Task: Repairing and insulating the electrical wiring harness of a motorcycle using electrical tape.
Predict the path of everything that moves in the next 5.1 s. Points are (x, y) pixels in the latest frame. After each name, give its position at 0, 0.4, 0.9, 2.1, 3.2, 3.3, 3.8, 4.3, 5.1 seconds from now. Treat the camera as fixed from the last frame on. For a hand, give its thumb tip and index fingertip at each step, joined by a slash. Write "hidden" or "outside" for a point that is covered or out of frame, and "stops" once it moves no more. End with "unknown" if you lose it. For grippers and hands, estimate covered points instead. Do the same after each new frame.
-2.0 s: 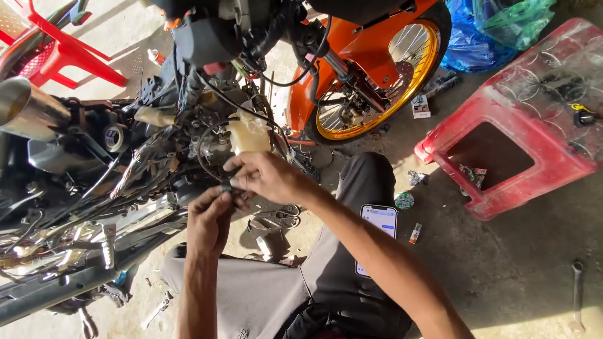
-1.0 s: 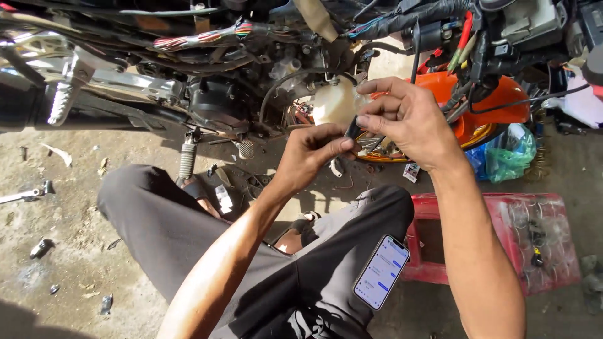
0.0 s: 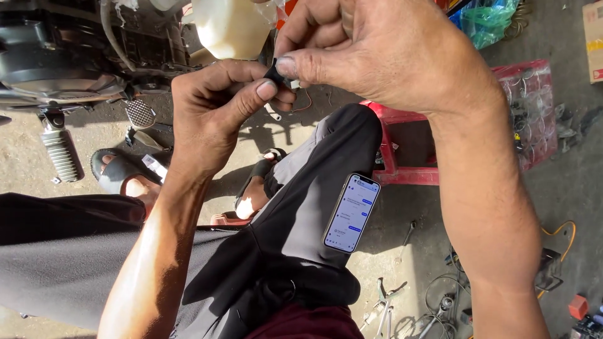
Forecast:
strip of black electrical tape: (275, 73) (281, 74) (237, 3) outside outside outside outside outside outside
left hand: (273, 86)/(275, 80) (278, 86)/(279, 75) (238, 21)/(245, 15) outside outside outside outside outside outside
right hand: (281, 68)/(281, 51) (287, 58)/(283, 36) outside outside outside outside outside outside outside

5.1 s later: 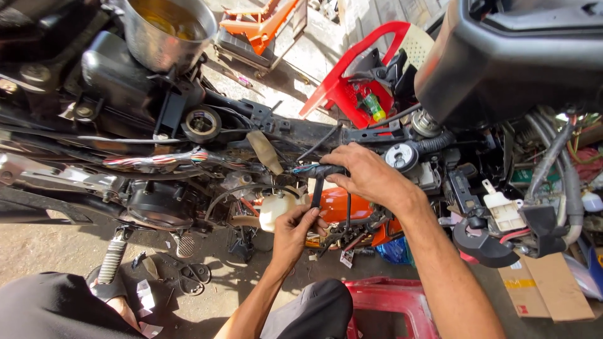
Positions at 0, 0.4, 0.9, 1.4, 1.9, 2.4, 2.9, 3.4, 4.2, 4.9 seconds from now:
strip of black electrical tape: (318, 193) (317, 201) (318, 171) (320, 159) (311, 151) (326, 139) (318, 164) (312, 184) (320, 185) (316, 200)
left hand: (317, 209)/(323, 208) (319, 227)/(324, 234) (324, 160)/(322, 170) (327, 132)/(322, 137) (308, 108)/(301, 116) (370, 93)/(374, 83) (286, 195)/(294, 192) (317, 186)/(322, 180) (324, 195)/(326, 207) (318, 225)/(321, 217)
right hand: (328, 178)/(321, 162) (327, 177)/(319, 160) (324, 177)/(320, 164) (325, 180)/(325, 164) (323, 179)/(316, 165) (324, 180)/(315, 162) (326, 186)/(316, 165) (322, 190)/(315, 175) (333, 181)/(321, 165) (326, 181)/(318, 162)

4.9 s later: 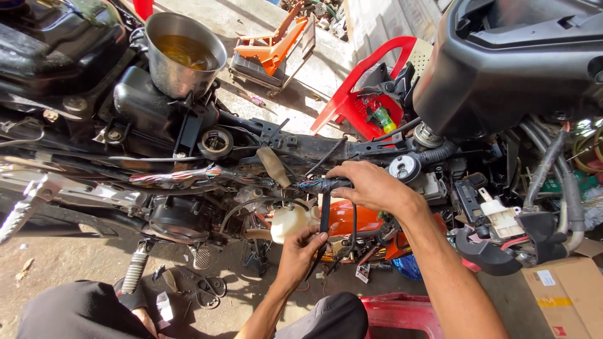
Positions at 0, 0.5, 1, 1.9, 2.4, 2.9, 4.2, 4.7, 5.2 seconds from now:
strip of black electrical tape: (325, 212) (313, 212) (320, 166) (324, 161) hidden hidden (317, 174) (316, 173) (315, 187)
left hand: (327, 236)/(330, 229) (308, 236)/(314, 239) (326, 151)/(322, 157) (331, 120)/(332, 121) (295, 220)/(297, 209) (325, 201)/(323, 206) (322, 153)/(321, 165) (325, 136)/(320, 157) (301, 220)/(295, 197)
right hand: (333, 193)/(325, 175) (331, 196)/(324, 177) (329, 195)/(325, 177) (329, 194)/(321, 179) (333, 194)/(318, 178) (328, 206)/(322, 184) (321, 194)/(323, 184) (321, 197)/(318, 182) (324, 200)/(317, 183)

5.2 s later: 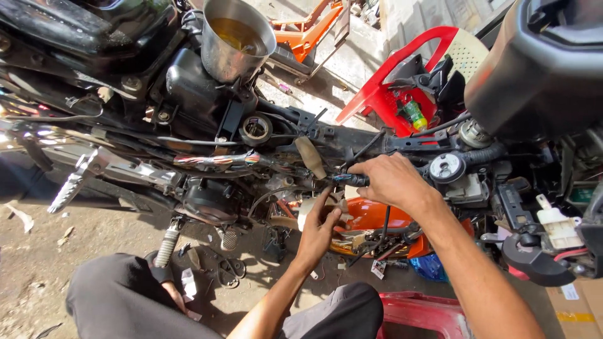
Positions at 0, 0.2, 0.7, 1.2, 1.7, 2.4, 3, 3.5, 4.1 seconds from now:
strip of black electrical tape: (352, 179) (351, 184) (348, 194) (348, 194) hidden hidden hidden hidden hidden
left hand: (336, 210)/(331, 188) (341, 204)/(342, 189) (348, 200)/(351, 199) (347, 205)/(346, 225) (352, 152)/(347, 162) (353, 149)/(344, 154) (338, 185)/(343, 177) (337, 184)/(341, 174) (332, 180)/(337, 173)
right hand: (360, 193)/(353, 175) (360, 194)/(350, 176) (364, 191)/(354, 179) (357, 187)/(355, 175) (354, 190)/(357, 176) (353, 189)/(350, 175) (351, 190)/(347, 175) (345, 191)/(349, 177) (356, 190)/(348, 176)

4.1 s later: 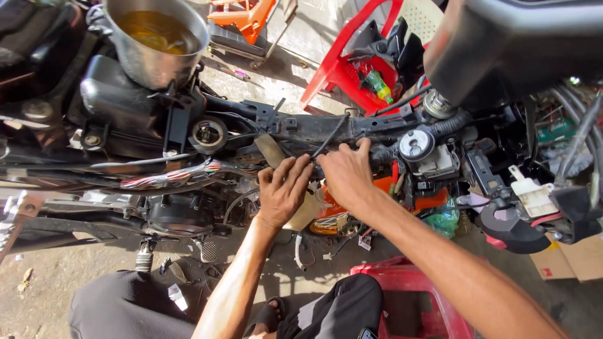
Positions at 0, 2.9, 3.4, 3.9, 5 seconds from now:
roll of black electrical tape: (207, 135) (207, 135) (207, 135) (207, 135) outside
left hand: (308, 174)/(312, 167) (93, 158)/(87, 131) outside (237, 161)/(239, 135) outside

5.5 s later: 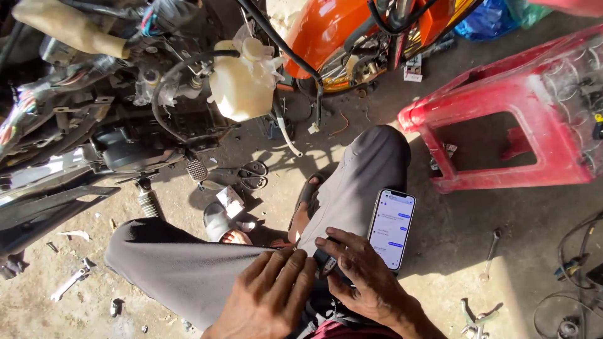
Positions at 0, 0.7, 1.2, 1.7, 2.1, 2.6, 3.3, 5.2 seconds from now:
roll of black electrical tape: (325, 261) (322, 264) (280, 243) (284, 255) (279, 270) (263, 283) (266, 301) outside
left hand: (308, 276)/(314, 262) (282, 325)/(282, 316) (288, 266)/(279, 250) (294, 277)/(285, 262) (292, 289)/(282, 277) (287, 300)/(285, 280) (279, 293)/(276, 272) outside
right hand: (328, 268)/(339, 256) (336, 281)/(310, 232) (323, 253)/(301, 214) (309, 245)/(306, 221) (302, 258)/(295, 239) (311, 256)/(313, 237) (526, 133)/(574, 145) unknown

